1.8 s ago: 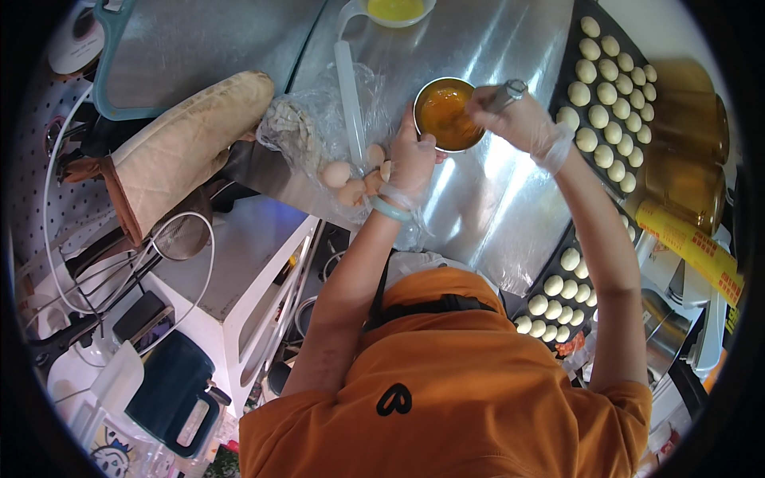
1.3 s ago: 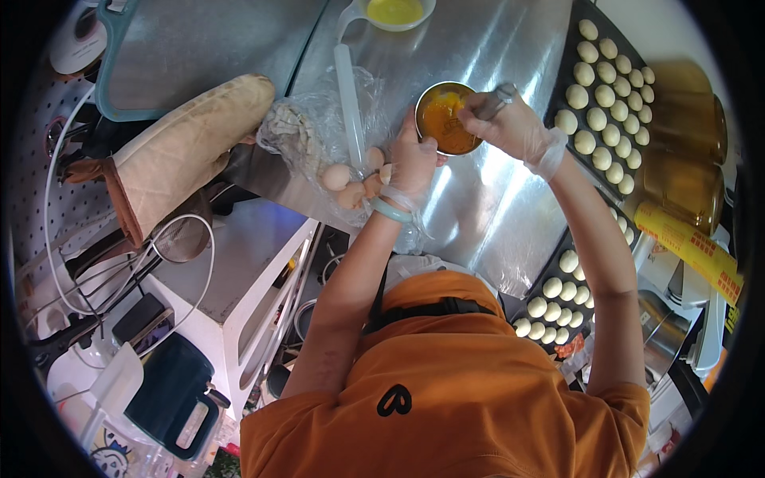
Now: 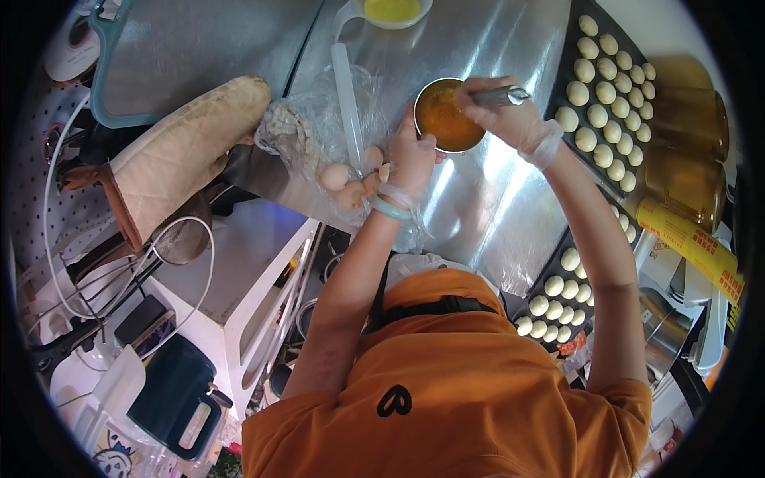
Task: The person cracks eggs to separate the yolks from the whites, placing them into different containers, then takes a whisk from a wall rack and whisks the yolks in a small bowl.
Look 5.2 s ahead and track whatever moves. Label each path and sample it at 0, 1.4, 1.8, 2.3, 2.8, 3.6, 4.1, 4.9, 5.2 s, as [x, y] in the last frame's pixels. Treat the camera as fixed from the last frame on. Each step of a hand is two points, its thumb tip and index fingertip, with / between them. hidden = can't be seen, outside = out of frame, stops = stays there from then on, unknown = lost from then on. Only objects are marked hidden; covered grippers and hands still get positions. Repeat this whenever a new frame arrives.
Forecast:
metal wire whisk: [476, 100] [477, 100] [495, 81] [492, 92] [487, 93] [493, 103] [489, 91] [463, 102] [448, 109]
small steel bowl of egg yolks: [449, 116] [451, 117] [452, 116] [451, 116] [449, 116] [450, 112] [446, 107] [428, 108] [428, 110]
left hand: [430, 135]/[419, 103] [430, 135]/[422, 102] [428, 135]/[424, 103] [429, 136]/[421, 101] [428, 137]/[423, 103] [429, 132]/[423, 100] [424, 124]/[422, 99] [409, 134]/[397, 104] [413, 132]/[402, 105]
right hand: [460, 100]/[468, 99] [456, 99]/[464, 100] [468, 90]/[470, 82] [466, 101]/[475, 102] [463, 99]/[472, 98] [467, 108]/[469, 103] [475, 88]/[471, 95] [442, 107]/[446, 103] [437, 112]/[439, 104]

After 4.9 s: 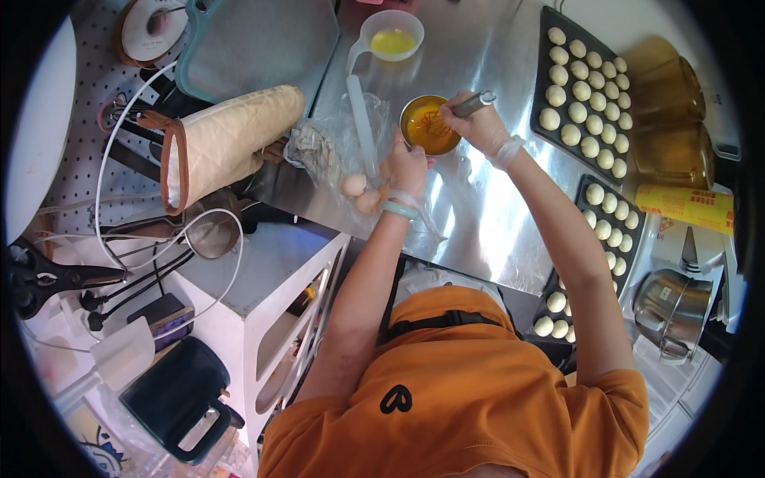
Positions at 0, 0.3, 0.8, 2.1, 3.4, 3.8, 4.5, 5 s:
metal wire whisk: [457, 112] [445, 120] [438, 118] [439, 104] [446, 88] [440, 107] [466, 85] [494, 83]
left hand: [416, 149]/[404, 126] [419, 146]/[408, 126] [417, 148]/[397, 125] [415, 147]/[404, 124] [414, 144]/[397, 122] [415, 145]/[412, 127] [409, 149]/[393, 128] [371, 230]/[356, 201]
right hand: [440, 117]/[444, 115] [436, 122]/[438, 117] [429, 122]/[433, 116] [429, 112]/[433, 109] [431, 94]/[435, 89] [428, 116]/[435, 112] [447, 90]/[452, 88] [465, 86]/[471, 84]

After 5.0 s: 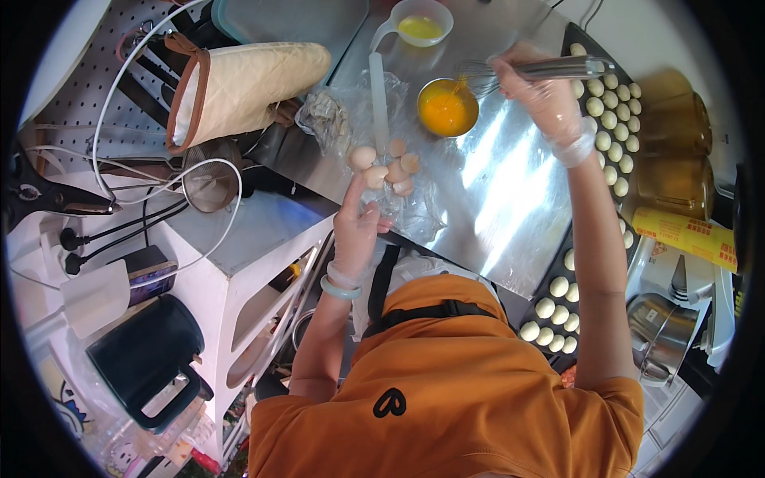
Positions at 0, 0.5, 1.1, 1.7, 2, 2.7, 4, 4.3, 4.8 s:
metal wire whisk: [520, 73] [467, 96] [494, 67] [492, 103] [479, 115] [490, 128] [529, 70] [503, 97] [490, 160]
right hand: [492, 70]/[497, 71] [452, 98]/[458, 97] [474, 64]/[477, 72] [474, 98]/[477, 99] [467, 108]/[468, 106] [477, 118]/[478, 114] [506, 59]/[506, 70] [493, 85]/[493, 92] [481, 152]/[477, 135]

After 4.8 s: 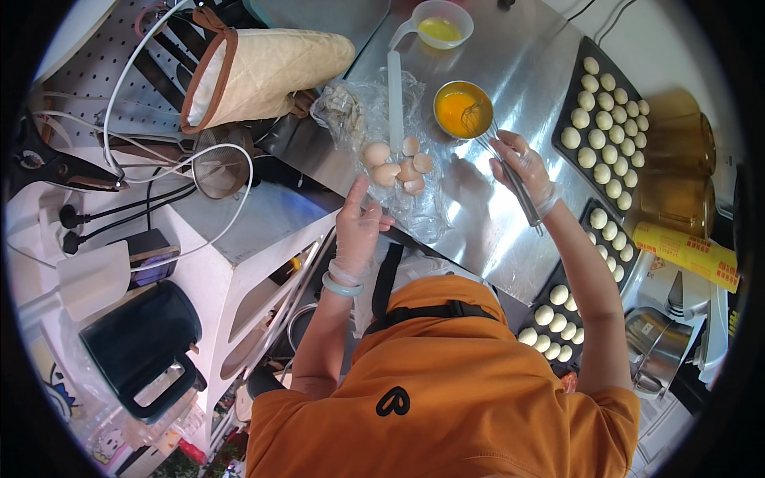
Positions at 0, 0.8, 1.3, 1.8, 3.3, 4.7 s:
metal wire whisk: [502, 165] [525, 136] [554, 114] [503, 183] [453, 176] [375, 332]
white charging cable: [184, 164] [184, 164] [184, 164] [184, 164] [184, 164] [170, 147]
right hand: [494, 156]/[492, 139] [507, 130]/[508, 135] [538, 101]/[534, 104] [490, 178]/[483, 156] [464, 185]/[442, 179] [180, 126]/[174, 127]

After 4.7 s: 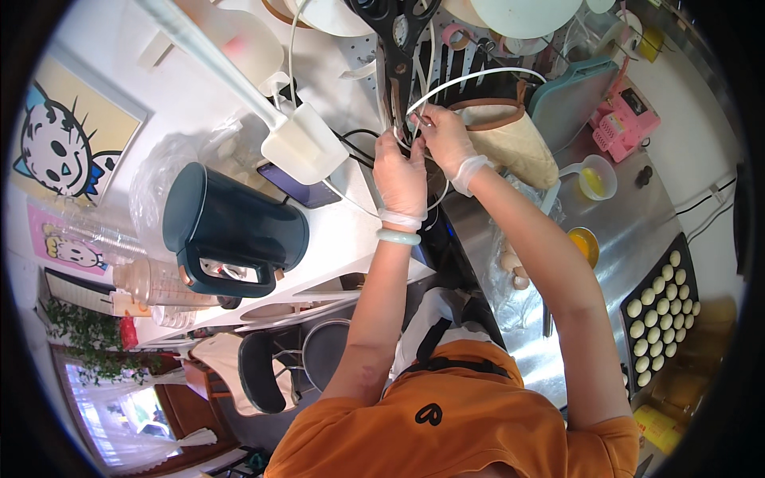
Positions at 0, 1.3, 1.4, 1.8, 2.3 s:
metal mesh strainer: [433, 182] [452, 217] [463, 223] [493, 249] [563, 313]
white charging cable: [403, 127] [400, 148] [397, 146] [394, 142] [466, 93]
left hand: [419, 141]/[397, 130] [407, 155]/[402, 152] [403, 150]/[398, 147] [398, 145]/[393, 142] [467, 225]/[467, 197]
right hand: [422, 121]/[415, 116] [457, 155]/[452, 159] [464, 163]/[460, 166] [533, 230]/[527, 231] [590, 350]/[595, 339]

